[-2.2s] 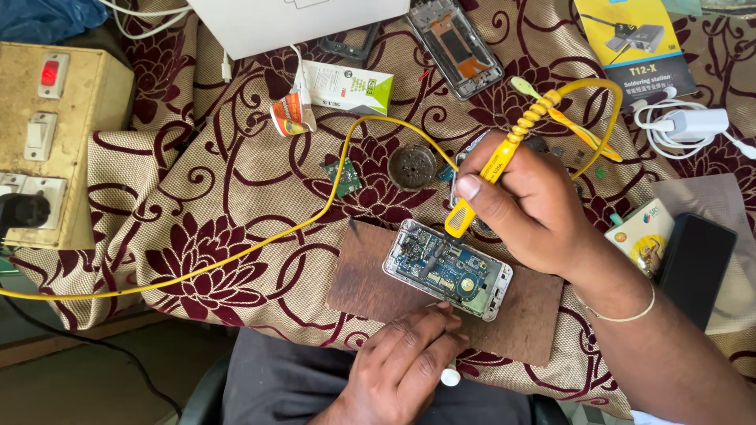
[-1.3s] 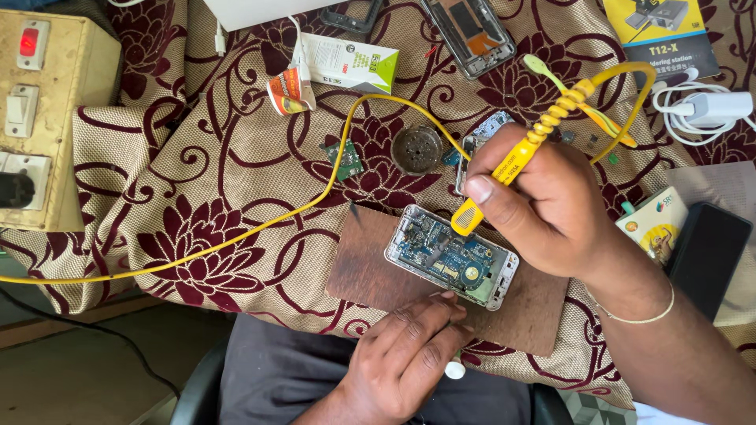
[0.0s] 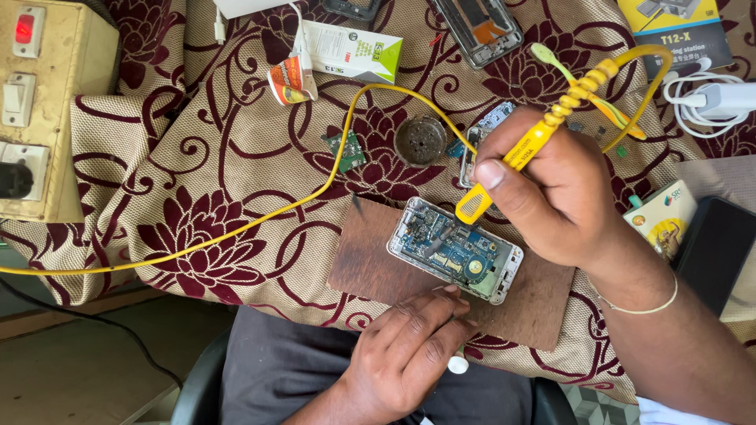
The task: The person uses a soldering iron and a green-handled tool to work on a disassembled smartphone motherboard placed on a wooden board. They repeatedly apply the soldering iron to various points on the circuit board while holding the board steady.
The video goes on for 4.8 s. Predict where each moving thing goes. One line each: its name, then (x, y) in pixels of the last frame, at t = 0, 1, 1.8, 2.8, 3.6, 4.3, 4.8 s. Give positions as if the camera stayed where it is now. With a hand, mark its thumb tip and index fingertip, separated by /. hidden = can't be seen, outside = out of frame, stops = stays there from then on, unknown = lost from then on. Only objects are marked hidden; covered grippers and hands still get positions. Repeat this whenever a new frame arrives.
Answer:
yellow soldering iron: (513, 161) (506, 180) (505, 179) (510, 171) (506, 181) stops
right hand: (484, 167)/(488, 169) (475, 189)/(480, 185) (475, 185)/(480, 181) (482, 180)/(483, 176) stops

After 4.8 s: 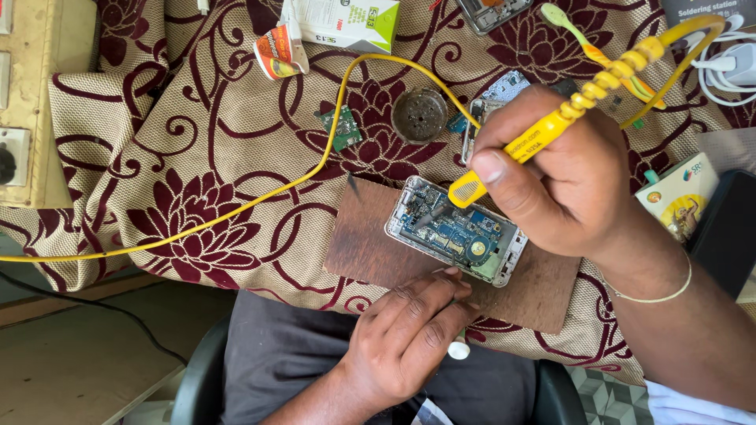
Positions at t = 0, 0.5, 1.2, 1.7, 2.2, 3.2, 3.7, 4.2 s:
yellow soldering iron: (515, 153) (514, 152) (517, 158) (518, 157) (518, 159) (512, 174) (494, 208) (486, 219)
right hand: (483, 158)/(489, 154) (485, 155)/(489, 152) (484, 161)/(491, 164) (486, 158)/(493, 162) (483, 161)/(492, 163) (476, 176)/(486, 177) (456, 212)/(469, 204) (440, 227)/(457, 215)

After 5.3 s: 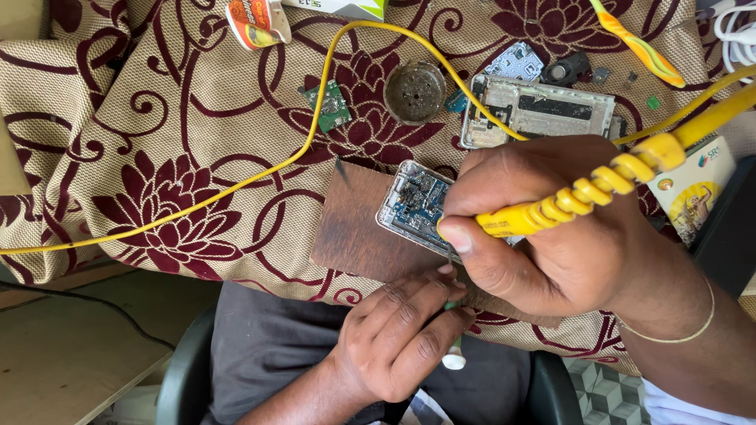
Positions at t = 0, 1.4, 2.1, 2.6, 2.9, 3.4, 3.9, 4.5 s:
yellow soldering iron: (499, 223) (491, 220) (489, 105) (478, 98) (472, 137) (472, 144) (482, 118) (495, 82)
left hand: (462, 319)/(457, 302) (465, 313)/(461, 296) (465, 310)/(460, 298) (467, 309)/(462, 297) (463, 309)/(463, 294) (459, 309)/(461, 293) (457, 306)/(460, 290) (457, 302)/(459, 289)
right hand: (442, 226)/(466, 215) (438, 221)/(459, 213) (453, 106)/(468, 110) (451, 111)/(460, 118) (437, 136)/(455, 143) (428, 151)/(449, 148) (452, 126)/(470, 135) (498, 41)/(506, 65)

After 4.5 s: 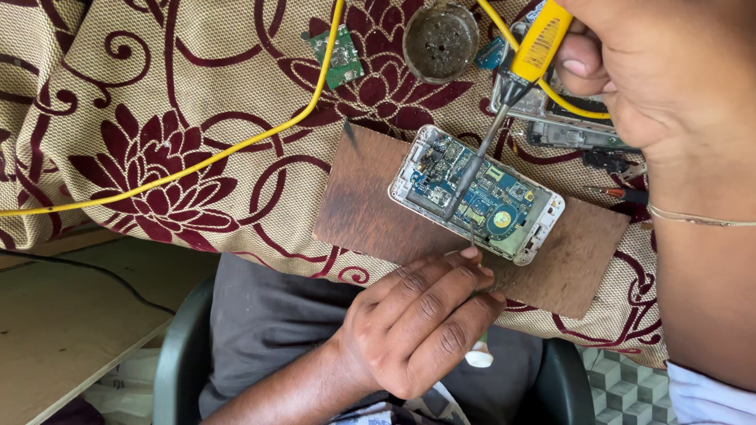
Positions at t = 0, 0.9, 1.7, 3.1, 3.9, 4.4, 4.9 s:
yellow soldering iron: (546, 33) (608, 4) (604, 72) (535, 83) stops
left hand: (481, 296)/(487, 283) (493, 302)/(482, 292) (494, 300)/(484, 286) (502, 296)/(491, 285) (504, 294)/(491, 285) (498, 297)/(492, 286) (500, 299)/(492, 286)
right hand: outside/(564, 11) outside/(667, 30) (665, 32)/(614, 73) (526, 100)/(520, 86) (520, 101)/(512, 86) (525, 106)/(522, 86) (525, 102)/(522, 86)

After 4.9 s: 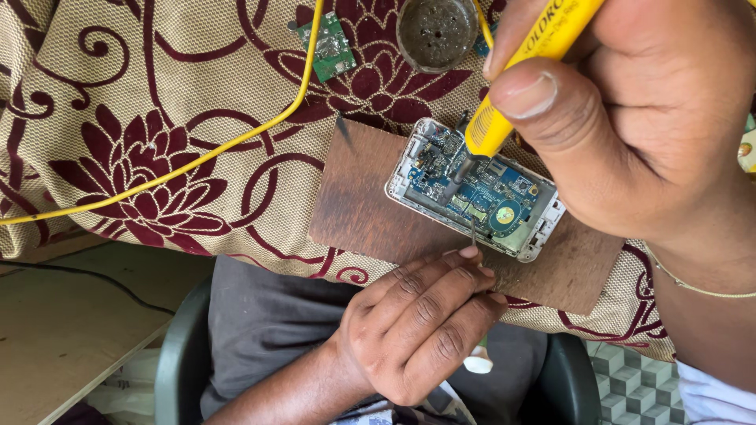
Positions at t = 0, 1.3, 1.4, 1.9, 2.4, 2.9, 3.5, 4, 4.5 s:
yellow soldering iron: (522, 71) (522, 66) (524, 66) outside outside outside (584, 16) stops
green-handled screwdriver with white cap: (480, 328) (482, 329) (482, 329) (482, 329) (406, 305) (377, 255) (377, 257) (386, 261) (393, 263)
left hand: (497, 298)/(488, 285) (495, 301)/(487, 289) (499, 295)/(488, 286) (485, 304)/(492, 288) (445, 288)/(423, 276) (387, 242)/(388, 229) (395, 241)/(387, 231) (396, 246)/(395, 235) (402, 245)/(403, 235)
right hand: (517, 92)/(514, 75) (511, 62)/(512, 63) (510, 51)/(513, 59) outside/(727, 22) outside outside outside outside/(592, 1) outside

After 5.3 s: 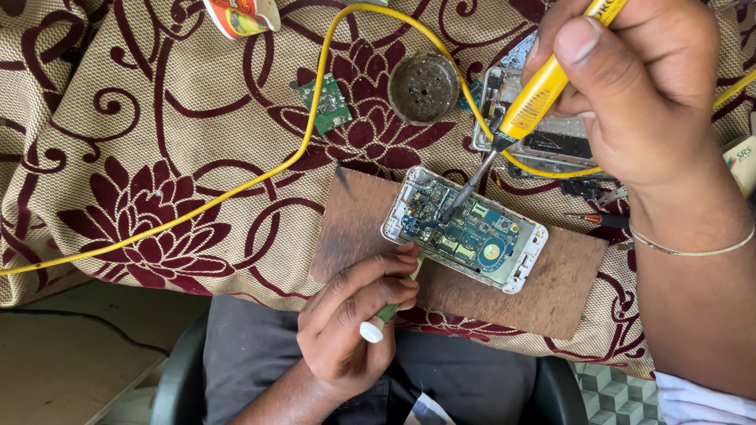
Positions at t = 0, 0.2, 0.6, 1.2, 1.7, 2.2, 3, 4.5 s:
yellow soldering iron: (542, 90) (533, 92) (537, 87) (532, 71) (538, 67) (537, 128) (516, 152) (528, 152)
green-handled screwdriver with white cap: (391, 305) (390, 306) (390, 305) (346, 295) (335, 290) (335, 285) (341, 278) (376, 304)
left hand: (399, 286)/(399, 279) (397, 288)/(397, 278) (401, 286)/(397, 278) (364, 288)/(356, 278) (354, 288)/(340, 273) (353, 280)/(339, 266) (364, 273)/(345, 261) (387, 294)/(379, 284)
right hand: (579, 31)/(551, 67) (567, 33)/(543, 67) (573, 25)/(546, 65) (559, 8)/(549, 47) outside/(563, 38) (563, 93)/(557, 107) (512, 114)/(527, 137) (507, 150)/(523, 140)

